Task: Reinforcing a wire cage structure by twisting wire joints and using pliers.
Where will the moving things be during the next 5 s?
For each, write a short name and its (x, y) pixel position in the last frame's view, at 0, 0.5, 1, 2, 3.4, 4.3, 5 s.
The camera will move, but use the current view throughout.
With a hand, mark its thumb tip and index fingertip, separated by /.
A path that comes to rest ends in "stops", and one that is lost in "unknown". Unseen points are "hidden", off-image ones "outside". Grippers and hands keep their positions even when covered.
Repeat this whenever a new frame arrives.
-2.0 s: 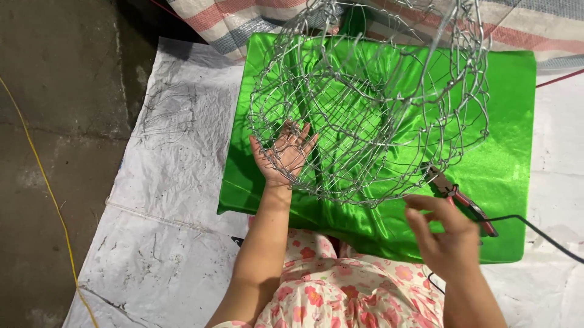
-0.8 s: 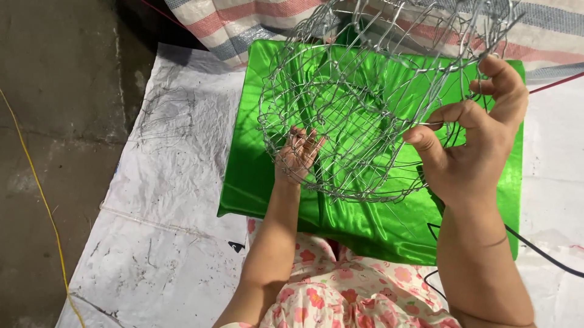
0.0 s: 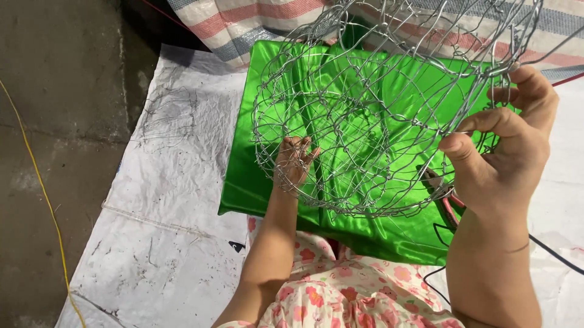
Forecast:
silver wire mesh cage: (383, 102) (383, 104) (383, 108) (380, 112) (392, 118) (373, 107) (365, 111)
left hand: (295, 151)/(286, 140) (297, 150)/(288, 142) (295, 146)/(292, 140) (291, 158)/(289, 139) (283, 144)/(286, 138) (281, 138)/(283, 135) (278, 137)/(277, 137)
right hand: (434, 137)/(460, 135) (424, 148)/(449, 144) (415, 168)/(444, 156) (424, 155)/(444, 155) (456, 184)/(480, 179) (416, 162)/(436, 152) (385, 217)/(391, 212)

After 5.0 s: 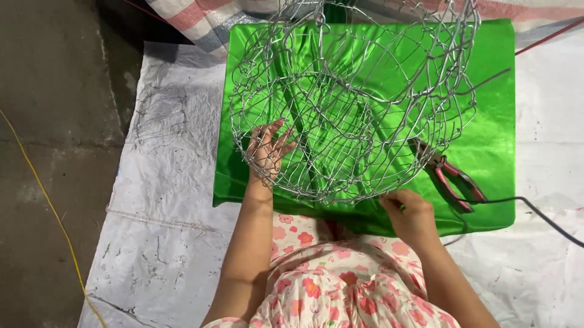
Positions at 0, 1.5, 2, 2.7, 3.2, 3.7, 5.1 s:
silver wire mesh cage: (354, 96) (349, 97) (345, 100) (342, 102) (339, 102) (334, 98) (335, 96)
left hand: (267, 129)/(266, 129) (263, 134)/(263, 130) (213, 143)/(259, 132) (228, 142)/(260, 137) (227, 142)/(262, 137) (229, 142)/(256, 138) (228, 140)/(255, 134)
right hand: (380, 204)/(386, 198) (380, 189)/(381, 185) (386, 186)/(384, 181) (377, 183)/(377, 179) (371, 176)/(370, 175) (370, 177)/(368, 173) (366, 169)/(370, 166)

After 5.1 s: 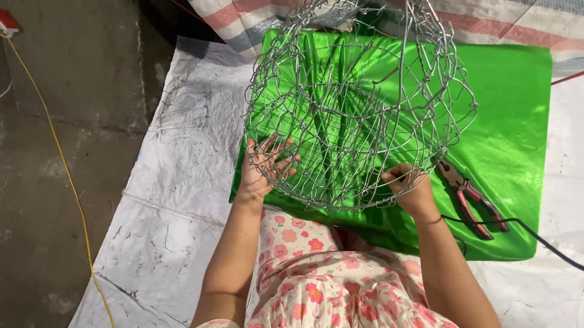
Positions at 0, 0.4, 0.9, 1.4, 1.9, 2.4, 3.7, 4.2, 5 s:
left hand: (248, 139)/(275, 134) (251, 141)/(272, 133) (252, 142)/(271, 134) (250, 140)/(270, 133) (254, 143)/(272, 136) (256, 145)/(272, 133) (264, 134)/(264, 135) stops
right hand: (382, 178)/(387, 176) (388, 177)/(392, 178) (385, 186)/(391, 186) (374, 180)/(381, 181) (385, 170)/(393, 173) (394, 172)/(393, 177) stops

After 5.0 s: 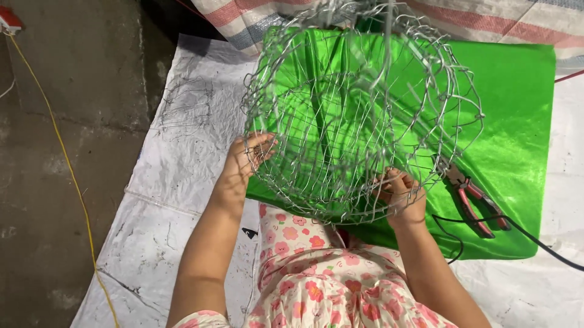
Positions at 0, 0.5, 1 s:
silver wire mesh cage: (360, 109) (348, 102) (353, 103)
right hand: (392, 170)/(390, 173) (397, 155)/(397, 160) (403, 156)/(396, 157)

